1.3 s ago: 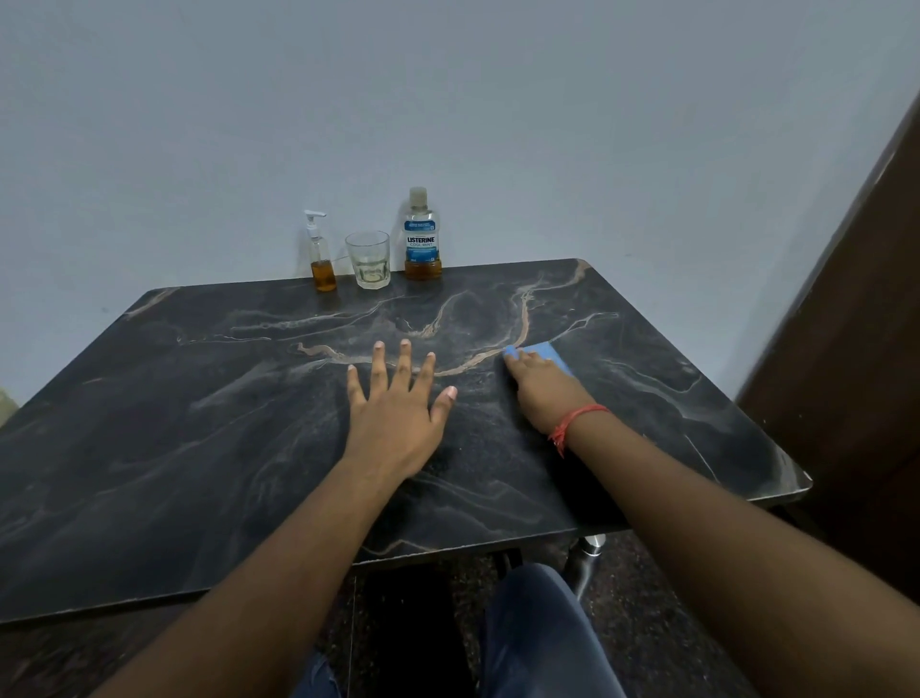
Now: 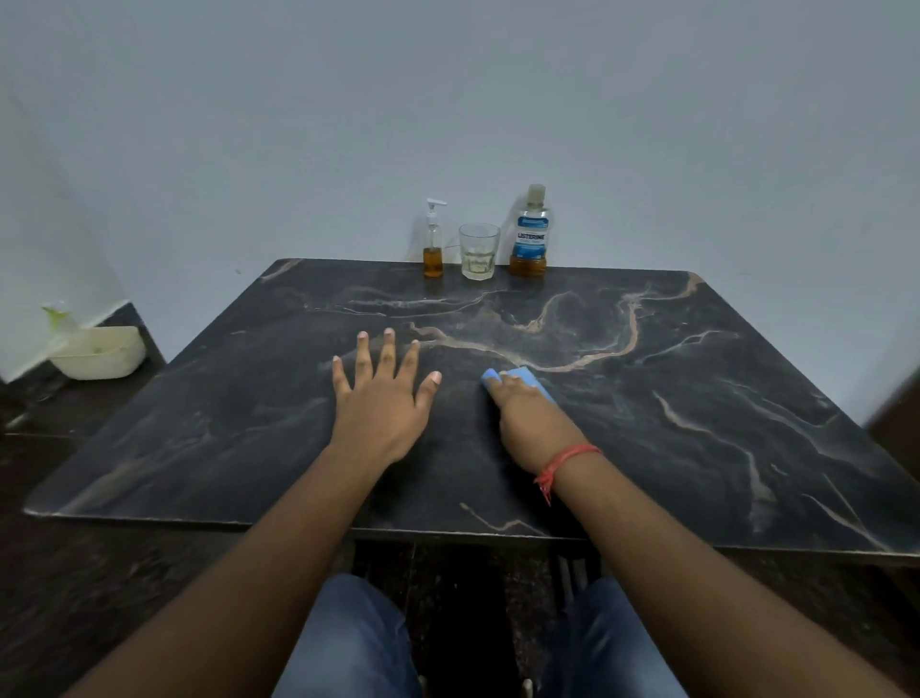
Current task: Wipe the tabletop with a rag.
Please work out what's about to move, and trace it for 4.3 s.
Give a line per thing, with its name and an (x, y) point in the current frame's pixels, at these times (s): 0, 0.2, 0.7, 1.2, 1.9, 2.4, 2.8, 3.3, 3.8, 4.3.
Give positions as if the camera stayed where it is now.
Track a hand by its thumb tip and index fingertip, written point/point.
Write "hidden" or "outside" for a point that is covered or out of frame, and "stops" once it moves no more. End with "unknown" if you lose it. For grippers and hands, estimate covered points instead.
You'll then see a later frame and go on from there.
folded blue rag: (520, 383) (437, 413) (353, 451) (409, 365) (449, 359) (564, 359) (674, 362) (747, 398) (585, 407) (433, 352)
left hand: (434, 372)/(413, 337) (387, 375)/(367, 340) (312, 380)/(292, 346) (319, 380)/(301, 348) (362, 368)/(347, 338) (459, 366)/(442, 334) (515, 361)/(497, 328) (583, 377)/(564, 340) (502, 372)/(482, 336) (354, 343)/(334, 317)
right hand: (510, 404)/(489, 366) (419, 438)/(395, 397) (343, 496)/(303, 447) (389, 383)/(377, 359) (436, 380)/(440, 376) (578, 388)/(547, 355) (666, 380)/(646, 345) (727, 408)/(710, 375) (562, 428)/(543, 377) (379, 350)/(392, 318)

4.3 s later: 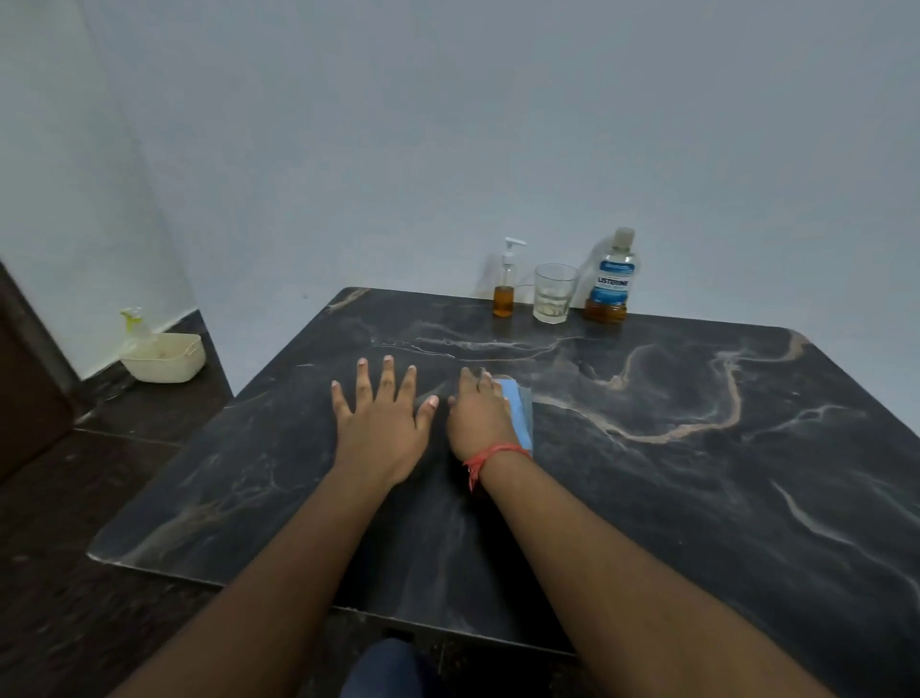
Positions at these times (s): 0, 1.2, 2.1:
folded blue rag: (510, 407) (449, 311) (449, 304)
left hand: (430, 394)/(408, 361) (417, 363)/(402, 335) (416, 362)/(402, 335)
right hand: (453, 401)/(467, 366) (422, 331)/(434, 311) (423, 325)/(443, 303)

